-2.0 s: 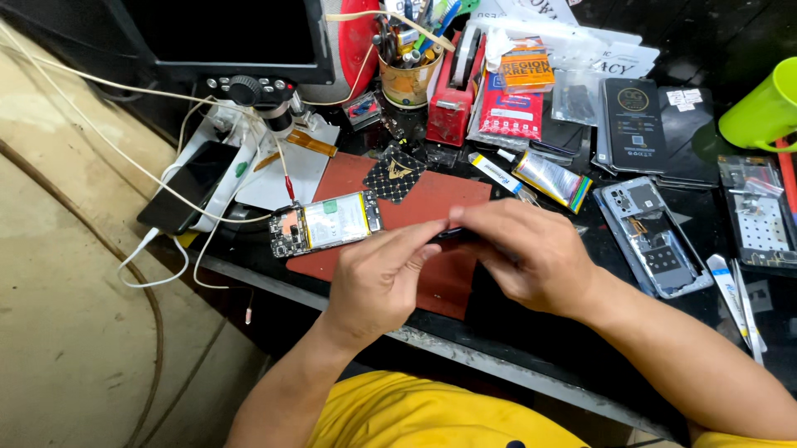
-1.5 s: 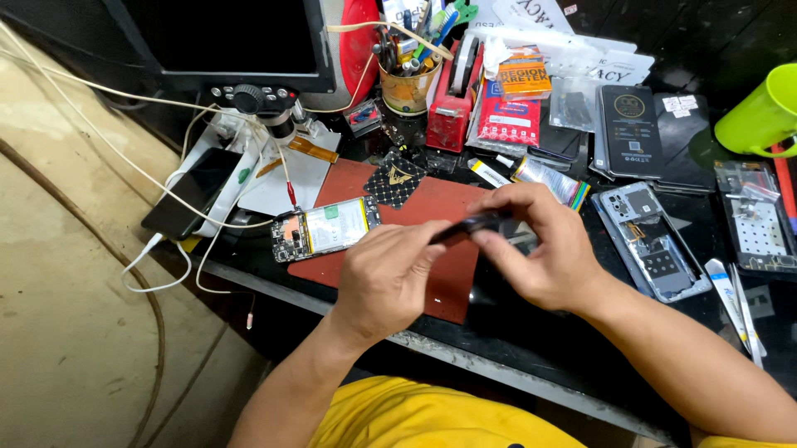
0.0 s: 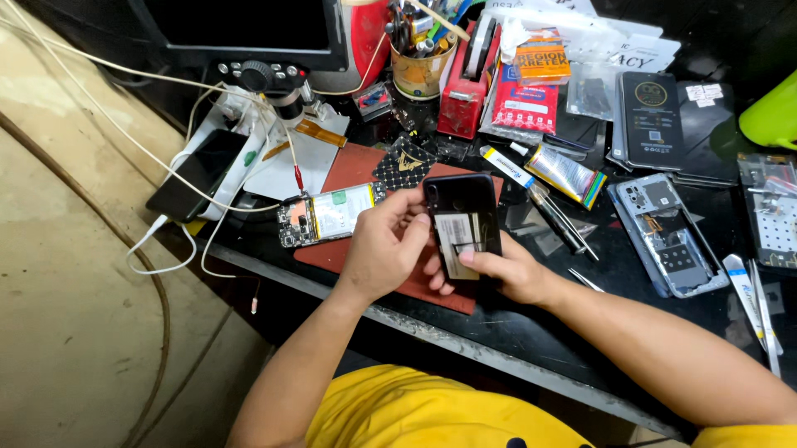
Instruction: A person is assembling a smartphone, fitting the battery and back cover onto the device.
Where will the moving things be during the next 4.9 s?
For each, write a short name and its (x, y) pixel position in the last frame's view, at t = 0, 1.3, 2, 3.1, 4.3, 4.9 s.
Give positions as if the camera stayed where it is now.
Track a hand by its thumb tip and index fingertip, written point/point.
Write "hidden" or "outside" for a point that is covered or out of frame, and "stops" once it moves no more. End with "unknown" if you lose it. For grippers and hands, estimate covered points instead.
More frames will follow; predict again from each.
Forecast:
dark blue smartphone: (463, 225) (468, 225) (463, 229) (526, 187) (489, 213) (495, 204)
black SIM card tray: (466, 246) (471, 244) (467, 249) (532, 208) (497, 232) (501, 222)
left hand: (424, 218)/(440, 204) (427, 203)/(440, 200) (423, 205)/(425, 203) (408, 233)/(419, 226) (445, 204)/(450, 198) (420, 218)/(424, 216)
right hand: (457, 259)/(435, 261) (462, 251)/(440, 257) (453, 257)/(435, 263) (544, 222)/(474, 209) (499, 245)/(460, 247) (511, 233)/(458, 236)

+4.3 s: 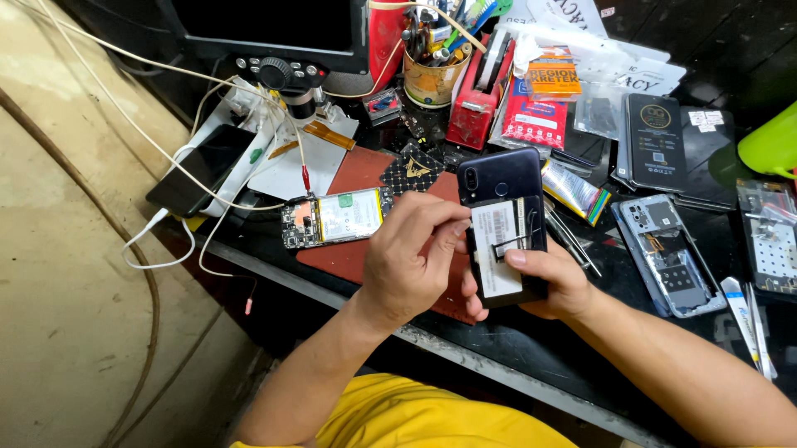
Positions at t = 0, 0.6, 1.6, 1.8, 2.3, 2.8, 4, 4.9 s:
dark blue smartphone: (504, 228) (508, 218) (474, 229) (473, 228) (474, 230) (485, 221) (477, 220) (485, 210)
black SIM card tray: (511, 246) (514, 237) (476, 246) (474, 246) (474, 247) (487, 235) (481, 234) (482, 227)
left hand: (461, 217)/(467, 210) (433, 228)/(437, 227) (246, 409)/(244, 409) (233, 410)/(234, 402) (348, 300)/(352, 290) (479, 250)/(470, 220) (302, 385)/(308, 389) (493, 237)/(480, 202)
right hand: (512, 260)/(472, 260) (524, 248)/(469, 248) (478, 250)/(439, 237) (475, 249)/(438, 238) (478, 254)/(441, 242) (522, 202)/(458, 220) (517, 204)/(442, 233) (527, 202)/(462, 211)

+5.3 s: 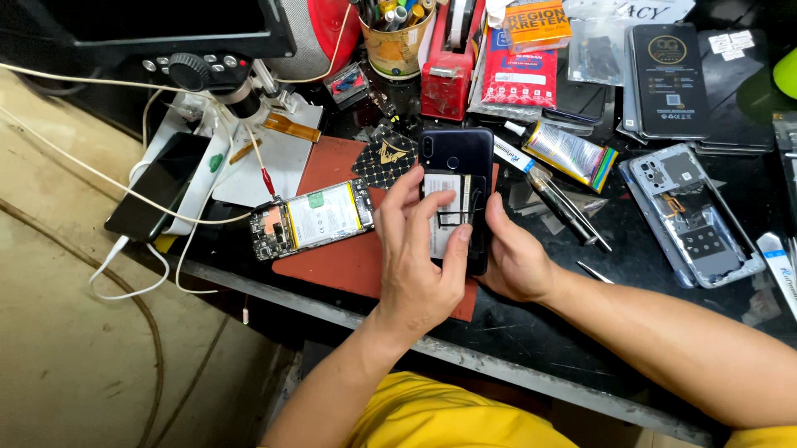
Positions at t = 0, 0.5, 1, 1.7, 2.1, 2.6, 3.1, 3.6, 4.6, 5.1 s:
left hand: (464, 227)/(452, 196) (462, 228)/(451, 198) (463, 229)/(437, 192) (463, 229)/(439, 195) (441, 208)/(437, 203) (436, 213)/(435, 218) (432, 225)/(434, 230) (431, 247)/(438, 255) (449, 243)/(427, 207) (455, 235)/(447, 207)
right hand: (502, 186)/(428, 200) (498, 190)/(426, 209) (496, 191)/(423, 217) (497, 190)/(423, 218) (482, 202)/(428, 232) (457, 222)/(453, 252) (461, 217)/(446, 244) (471, 209)/(459, 231) (479, 207)/(431, 233) (468, 219)/(452, 257)

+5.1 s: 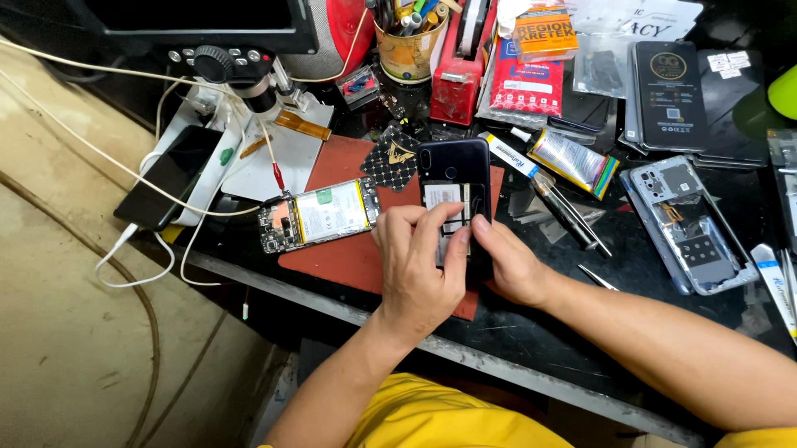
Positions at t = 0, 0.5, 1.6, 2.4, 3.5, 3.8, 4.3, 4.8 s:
left hand: (465, 229)/(459, 201) (462, 232)/(455, 206) (460, 231)/(444, 193) (462, 232)/(448, 199) (451, 211)/(446, 211) (452, 222)/(450, 219) (460, 219)/(451, 209) (451, 219)/(448, 222)

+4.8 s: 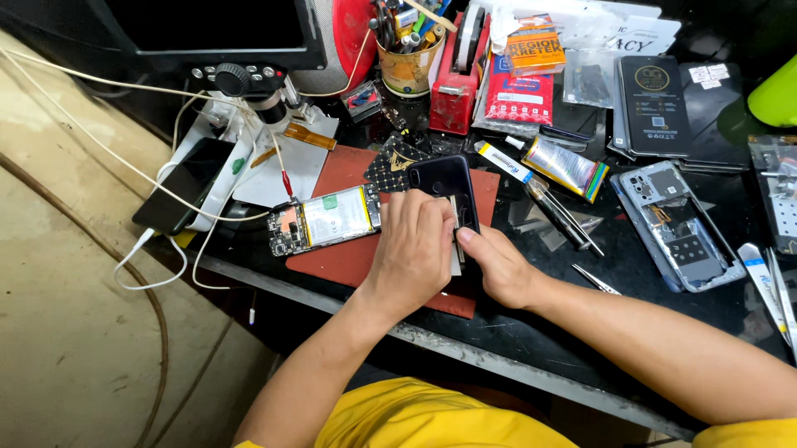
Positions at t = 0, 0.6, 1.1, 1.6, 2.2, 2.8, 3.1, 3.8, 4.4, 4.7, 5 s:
dark blue smartphone: (451, 209) (454, 208) (456, 204) (462, 198) (463, 197) (461, 201) stops
piece of clear tape: hidden hidden hidden hidden (368, 326) (403, 340) (404, 337) (328, 289) (322, 307) (282, 316) hidden
left hand: (449, 219)/(446, 221) (437, 222)/(439, 227) (445, 241)/(446, 245) (392, 230)/(375, 242) (367, 329)/(370, 308) (408, 363)/(420, 358) (408, 373)/(421, 357) (332, 307)/(321, 292) (321, 303)/(311, 302) (275, 305)/(272, 313) (246, 316)/(245, 307)
right hand: (465, 231)/(457, 256) (475, 221)/(462, 241) (471, 212)/(460, 234) (467, 199)/(448, 215) (474, 206)/(450, 211) (474, 213)/(449, 214) (473, 212)/(449, 216) (468, 210)/(444, 217) stops

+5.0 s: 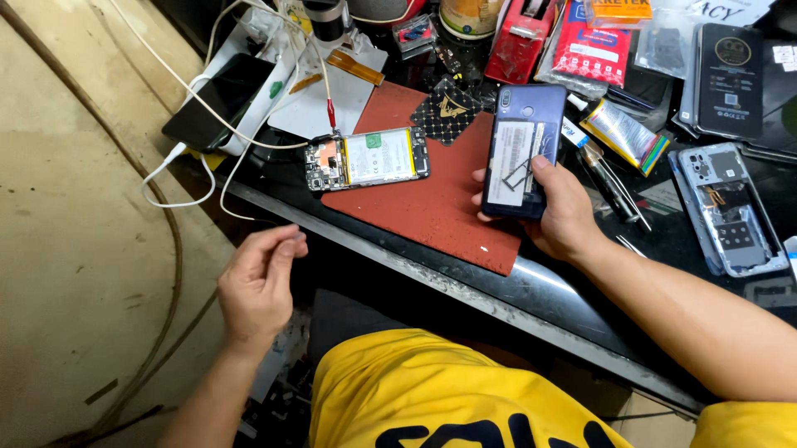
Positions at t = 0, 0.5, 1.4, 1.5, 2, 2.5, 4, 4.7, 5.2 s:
dark blue smartphone: (523, 152) (523, 153) (525, 152) (526, 150) (526, 154) (539, 131) (495, 155) (495, 153) (501, 150)
black SIM card tray: (517, 175) (518, 178) (519, 179) (520, 179) (506, 168) (470, 171) hidden hidden (468, 169)
left hand: (290, 241)/(289, 231) (279, 261)/(274, 254) (282, 257)/(281, 250) (336, 236)/(341, 225) (511, 181)/(484, 175) (468, 178)/(460, 173) (452, 166)/(437, 171) (459, 157)/(445, 165) (461, 173)/(450, 146)
right hand: (535, 160)/(500, 166) (538, 158)/(502, 161) (538, 161)/(495, 163) (537, 159)/(495, 165) (537, 163)/(515, 181) (541, 170)/(525, 137) (493, 190)/(518, 119) stops

